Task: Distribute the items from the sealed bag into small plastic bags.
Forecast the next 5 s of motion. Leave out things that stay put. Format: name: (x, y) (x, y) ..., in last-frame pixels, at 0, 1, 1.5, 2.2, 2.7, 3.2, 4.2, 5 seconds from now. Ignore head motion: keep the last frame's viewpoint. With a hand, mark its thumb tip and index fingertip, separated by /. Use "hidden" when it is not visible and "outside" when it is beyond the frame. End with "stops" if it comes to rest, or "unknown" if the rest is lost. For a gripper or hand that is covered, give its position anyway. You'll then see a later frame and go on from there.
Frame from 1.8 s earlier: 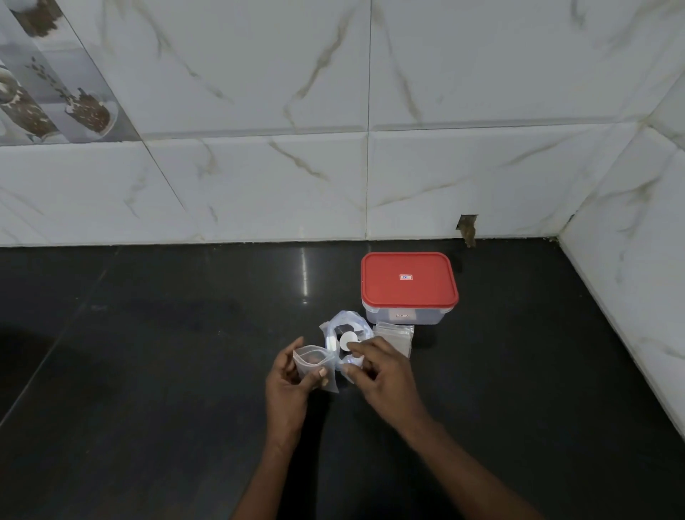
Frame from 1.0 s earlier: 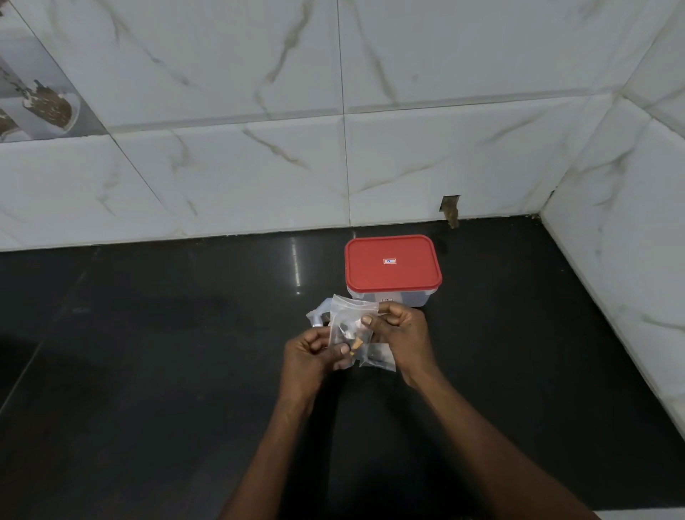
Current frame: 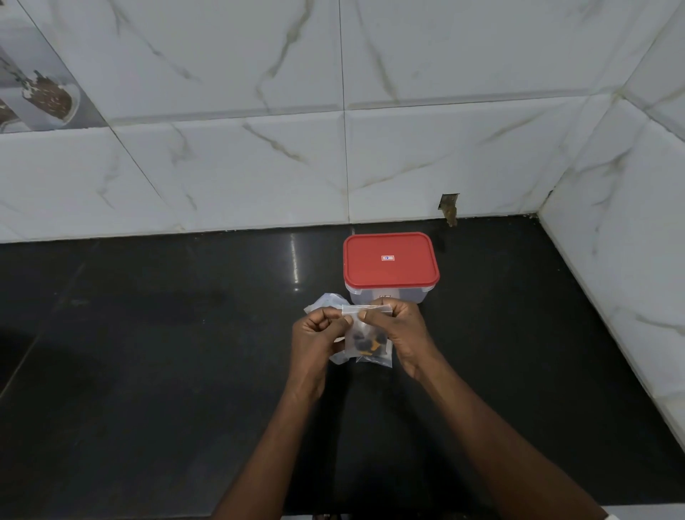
small clear zip bag with orange pieces: (365, 332) (359, 339) (353, 333) (356, 330) (348, 332) (355, 337) (387, 318) (381, 324)
left hand: (347, 320)/(352, 320) (348, 325)/(351, 333) (353, 322)/(353, 314) (352, 324)/(342, 309) (352, 326)/(346, 308) (357, 331)/(352, 310) (349, 307)/(332, 287) (372, 365)/(377, 353)
right hand: (363, 316)/(366, 321) (352, 321)/(352, 323) (362, 321)/(363, 327) (363, 323)/(366, 329) (368, 322)/(366, 326) (369, 329)/(364, 331) (403, 315)/(399, 317) (384, 336)/(390, 321)

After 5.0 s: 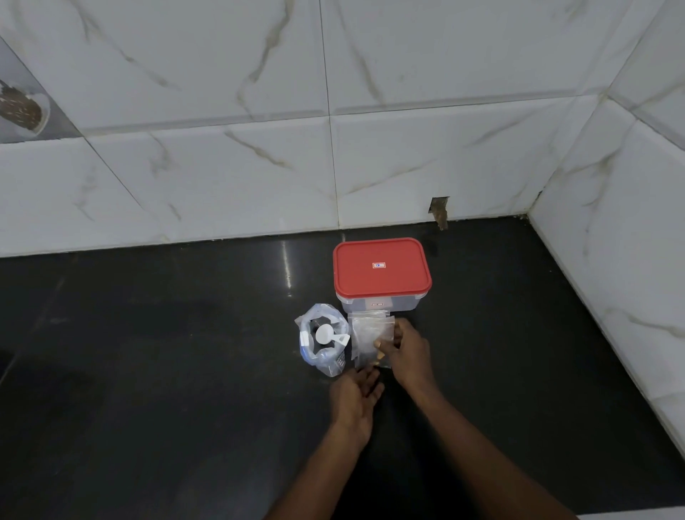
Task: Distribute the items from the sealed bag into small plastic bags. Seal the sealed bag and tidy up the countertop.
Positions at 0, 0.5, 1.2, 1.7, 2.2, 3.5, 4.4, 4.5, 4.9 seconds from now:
small clear zip bag with orange pieces: (372, 341) (348, 374) stops
large clear bag with blue zipper: (323, 339) (323, 339) (328, 341) (313, 338) (286, 331) (286, 334) (290, 342) (289, 335) (298, 338)
white plastic measuring spoon: (331, 336) (331, 335) (417, 336) (394, 338) stops
left hand: (365, 377)/(371, 364) (294, 343)/(290, 352) (314, 324)/(308, 333) (303, 340)/(309, 341) (274, 316)/(284, 329) (276, 326)/(278, 336) (272, 335)/(272, 332) (272, 333)/(274, 331) (288, 339)/(288, 331)
right hand: (377, 346)/(383, 330) (353, 340)/(361, 330) (433, 354)/(427, 352) (353, 343)/(351, 362) (311, 331)/(312, 336) (315, 322)/(314, 319) (319, 323)/(324, 321) (318, 316)/(319, 315) (311, 318)/(317, 318)

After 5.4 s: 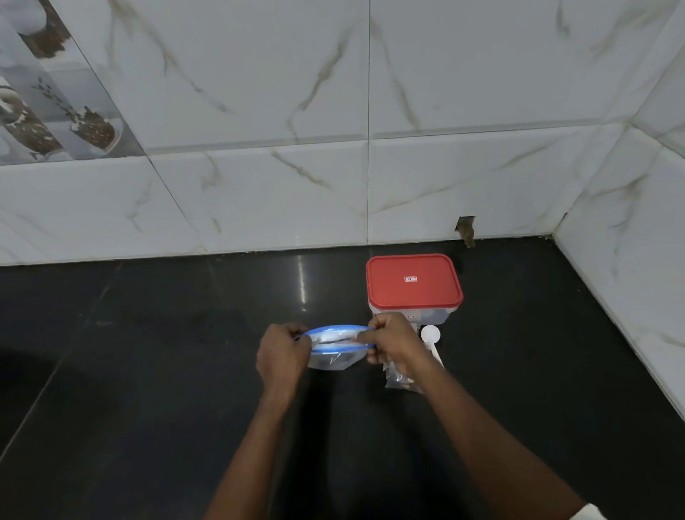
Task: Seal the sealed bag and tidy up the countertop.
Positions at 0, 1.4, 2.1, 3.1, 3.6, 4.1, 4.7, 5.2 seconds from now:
large clear bag with blue zipper: (337, 347) (318, 313) (348, 310) (358, 317) (365, 312) (364, 308) (329, 319) (332, 322)
left hand: (300, 340)/(310, 327) (345, 356)/(320, 324) (329, 361)/(327, 348) (309, 318)/(309, 321) (303, 316)/(304, 307) (296, 305)/(299, 309) (301, 342)/(285, 331) (294, 357)/(300, 342)
right hand: (358, 335)/(367, 331) (346, 323)/(352, 327) (396, 306)/(397, 303) (404, 317)/(395, 306) (394, 264)/(392, 251) (404, 231)/(409, 211) (358, 346)/(360, 325) (377, 348)/(373, 332)

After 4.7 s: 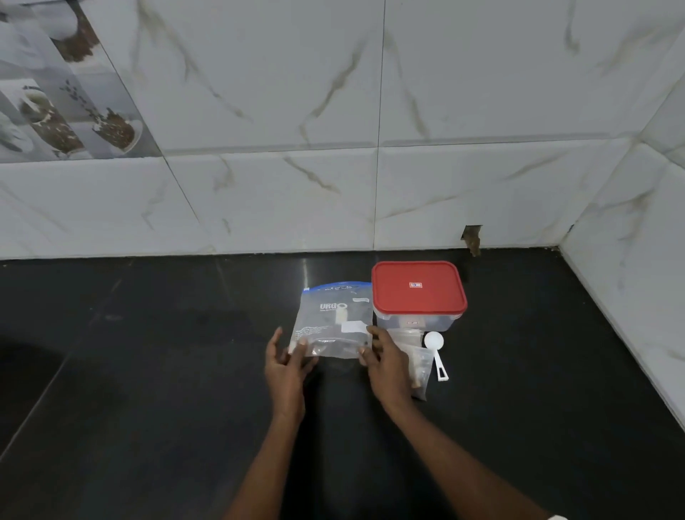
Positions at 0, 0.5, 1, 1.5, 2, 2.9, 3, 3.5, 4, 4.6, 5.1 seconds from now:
large clear bag with blue zipper: (334, 321) (337, 324) (330, 339) (327, 339) (331, 343) (309, 327) (312, 328) (326, 297) (334, 310) (329, 316) (315, 316)
left hand: (305, 342)/(289, 331) (298, 357)/(304, 342) (302, 363)/(309, 362) (293, 352)/(285, 341) (289, 322)/(295, 321) (286, 303)/(288, 298) (288, 306)/(289, 300) (289, 295)/(288, 292) (292, 303)/(289, 292) (334, 292)/(312, 245) (341, 272)/(340, 268)
right hand: (361, 349)/(364, 328) (380, 351)/(376, 335) (368, 348)/(365, 348) (362, 350)/(365, 343) (376, 354)/(363, 339) (355, 293)/(374, 268) (350, 290)/(370, 266) (366, 282)/(363, 274) (370, 292)/(367, 291) (357, 297)/(354, 292) (363, 322)/(353, 313)

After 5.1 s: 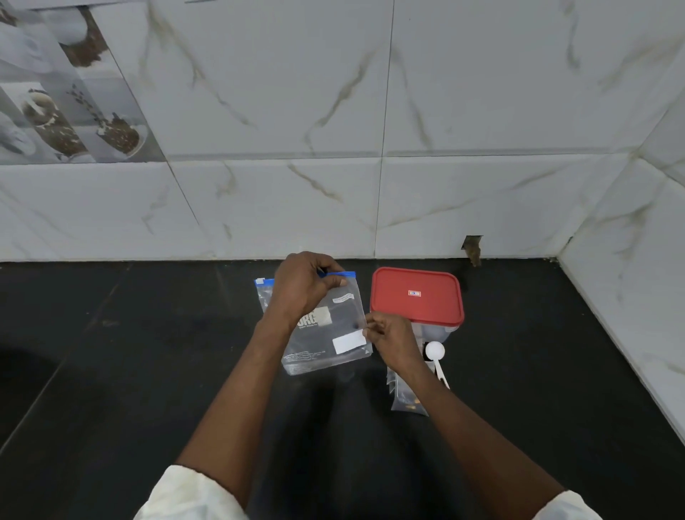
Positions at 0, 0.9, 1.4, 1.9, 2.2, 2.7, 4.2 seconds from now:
large clear bag with blue zipper: (318, 324) (343, 329) (346, 336) (352, 327) (348, 324) (322, 329) (340, 314)
left hand: (345, 280)/(344, 276) (306, 313)/(295, 306) (313, 313)/(306, 312) (307, 303)/(302, 305) (318, 310)/(310, 288) (305, 309)/(311, 297) (342, 307)/(330, 293)
right hand: (366, 331)/(356, 321) (362, 292)/(364, 263) (318, 299)/(320, 298) (398, 286)/(401, 287) (401, 287)/(399, 287) (368, 324)/(372, 303) (363, 347)/(364, 346)

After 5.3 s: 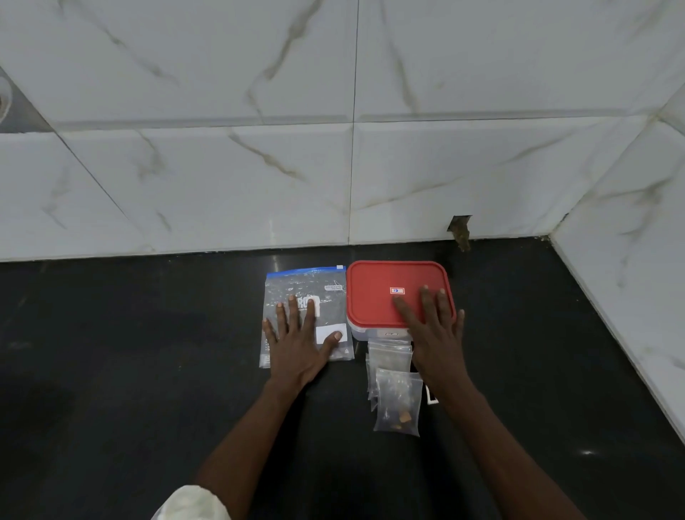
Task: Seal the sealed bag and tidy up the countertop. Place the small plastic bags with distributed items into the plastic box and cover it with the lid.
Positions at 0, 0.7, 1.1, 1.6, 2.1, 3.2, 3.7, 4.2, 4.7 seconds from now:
small clear zip bag with orange pieces: (398, 402) (398, 402) (398, 402) (398, 402) (398, 402) (398, 400) (400, 385) (399, 376) (394, 351)
red plastic box lid: (399, 293) (399, 293) (399, 293) (399, 288) (325, 352) (307, 397) stops
left hand: (335, 331)/(308, 300) (333, 316)/(306, 291) (357, 290)/(349, 296) (346, 308)/(343, 310) (254, 359)/(265, 369) (328, 396)/(328, 382) (376, 359)/(369, 365) (378, 367)/(381, 369) (396, 367)/(401, 359)
right hand: (416, 342)/(401, 294) (418, 336)/(406, 289) (445, 290)/(447, 300) (449, 296)/(455, 295) (386, 359)/(382, 349) (417, 392)/(423, 389) (429, 385)/(425, 388) (423, 365)/(417, 356) (414, 341)/(422, 332)

